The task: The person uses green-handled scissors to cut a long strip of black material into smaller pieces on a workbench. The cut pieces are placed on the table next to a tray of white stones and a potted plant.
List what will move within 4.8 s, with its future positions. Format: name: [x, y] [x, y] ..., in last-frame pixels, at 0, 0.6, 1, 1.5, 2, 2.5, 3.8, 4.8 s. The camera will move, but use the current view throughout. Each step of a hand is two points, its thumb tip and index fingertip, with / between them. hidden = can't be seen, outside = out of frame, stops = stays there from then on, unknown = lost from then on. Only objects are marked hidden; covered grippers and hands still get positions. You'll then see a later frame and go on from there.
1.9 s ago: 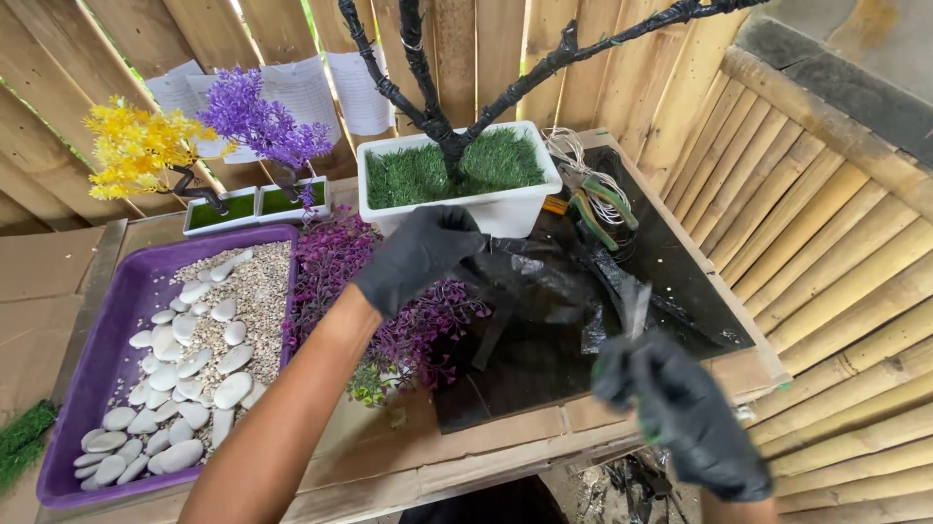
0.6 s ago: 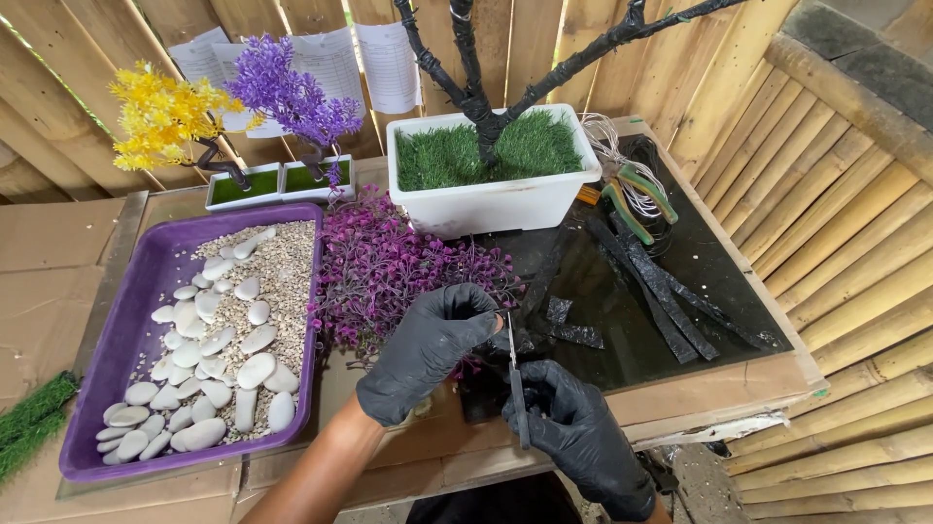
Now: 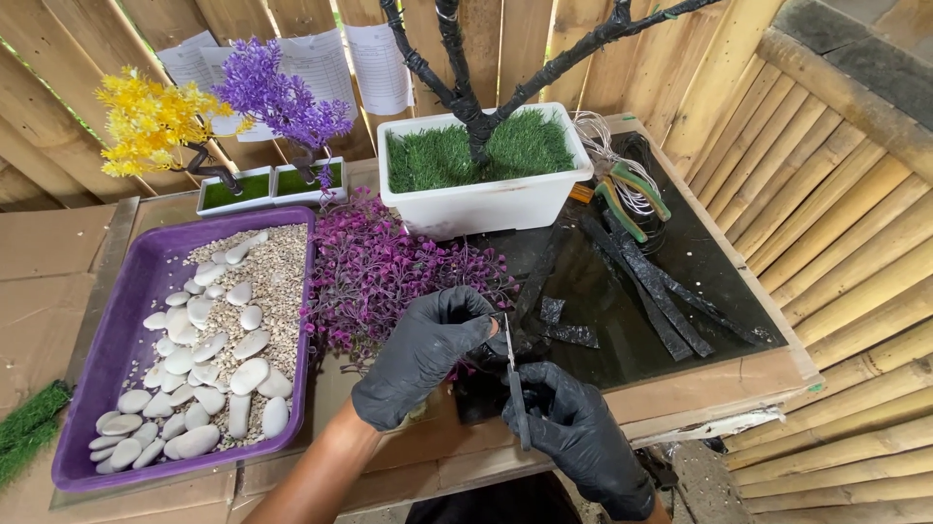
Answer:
green-handled scissors: [515, 386] [513, 387] [512, 389] [549, 330] [584, 292] stops
folded black plastic piece: [487, 364] [483, 365] [483, 368] [484, 333] [478, 340] [486, 343] [467, 298] hidden
glossy black plastic strip: hidden hidden hidden hidden hidden [526, 320] [658, 247] hidden
left hand: [497, 324]/[497, 328] [496, 323]/[494, 328] [494, 323]/[492, 326] [472, 292]/[469, 295] [450, 316]/[452, 312] [494, 335]/[505, 341] [482, 265]/[483, 264] [649, 216]/[631, 198]
right hand: [505, 415]/[503, 387] [505, 414]/[501, 385] [503, 415]/[500, 383] [543, 359]/[541, 323] [550, 341]/[552, 315] [533, 333]/[531, 319] [648, 257]/[650, 240] [602, 312]/[613, 275]

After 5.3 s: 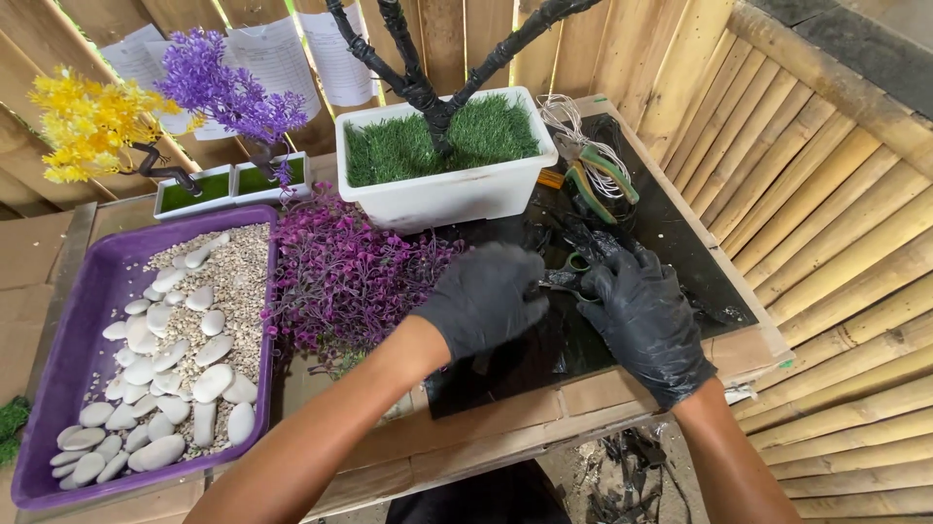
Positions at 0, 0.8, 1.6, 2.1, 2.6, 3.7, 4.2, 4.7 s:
green-handled scissors: [567, 274] [603, 214] [632, 203] [632, 213] [632, 210] [489, 326] [483, 313] [455, 337]
folded black plastic piece: hidden [574, 213] [592, 236] [553, 295] [538, 332] [538, 332] hidden hidden
glossy black plastic strip: hidden [638, 267] [664, 268] [681, 301] [667, 293] [613, 259] [618, 293] [618, 293]
left hand: [544, 303]/[539, 273] [562, 270]/[560, 238] [584, 279]/[570, 255] [584, 218]/[565, 196] [624, 243]/[590, 233] [507, 296]/[497, 302] [492, 325]/[477, 314] [475, 320]/[471, 298]
right hand: [581, 301]/[592, 282] [627, 188]/[648, 172] [673, 167]/[675, 189] [676, 177]/[677, 201] [689, 174]/[683, 193] [608, 279]/[617, 271] [533, 332]/[538, 312] [486, 350]/[490, 341]

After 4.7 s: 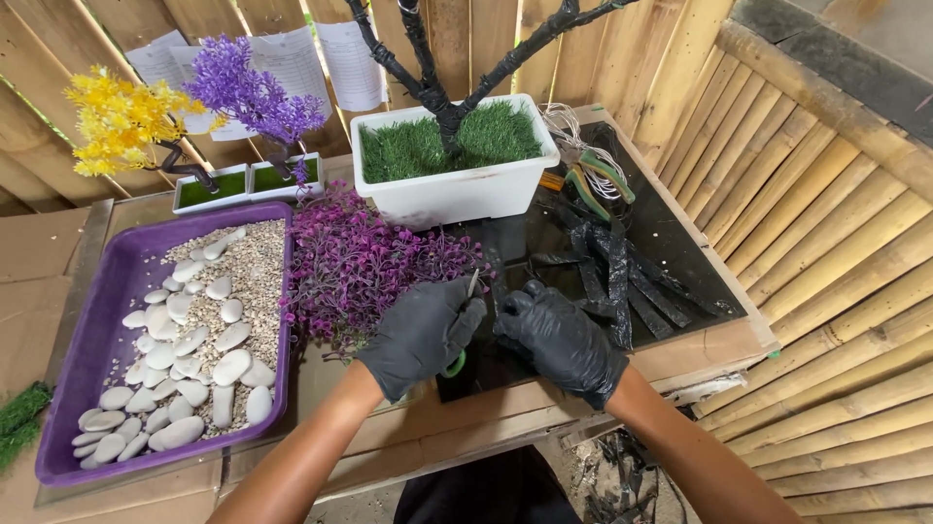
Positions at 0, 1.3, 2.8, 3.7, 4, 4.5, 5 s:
long black plastic strip: [499, 291] [515, 315] [469, 284] [452, 324] [435, 302] [421, 221] [448, 334]
left hand: [481, 310]/[477, 290] [524, 296]/[531, 293] [214, 295]/[207, 297] [452, 324]/[454, 313] [430, 293]/[433, 284] [396, 186]/[378, 175] [483, 370]/[489, 353]
right hand: [492, 339]/[496, 331] [531, 276]/[545, 283] [594, 290]/[598, 284] [534, 373]/[531, 366] [525, 379]/[523, 376] [499, 292]/[498, 292] [485, 370]/[483, 367]

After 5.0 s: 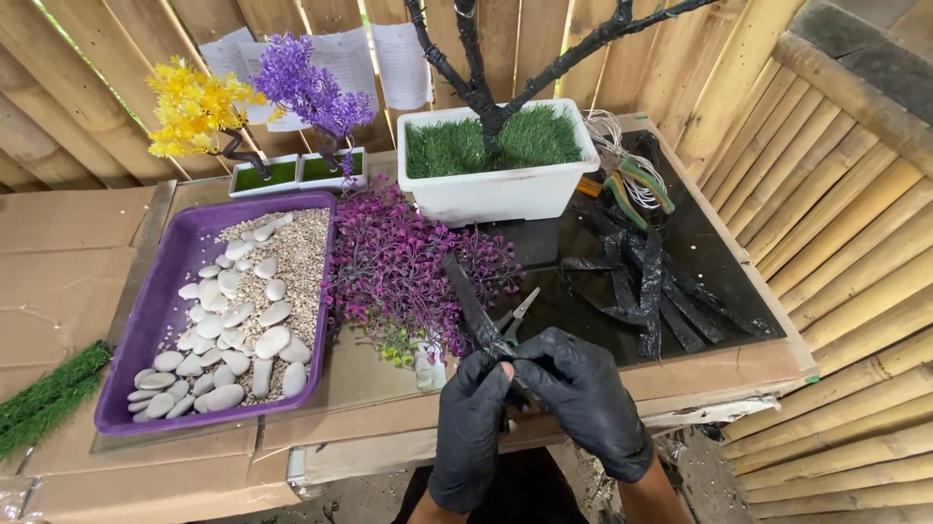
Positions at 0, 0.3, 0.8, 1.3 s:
green-handled scissors: [512, 326] [512, 326] [537, 322] [538, 309]
long black plastic strip: [481, 323] [475, 345] [450, 314] [453, 309]
left hand: [509, 364]/[516, 349] [505, 376]/[511, 366] [408, 343]/[404, 323] [415, 250]/[417, 234]
right hand: [512, 363]/[510, 360] [517, 364]/[504, 351] [554, 343]/[531, 329] [527, 334]/[539, 321]

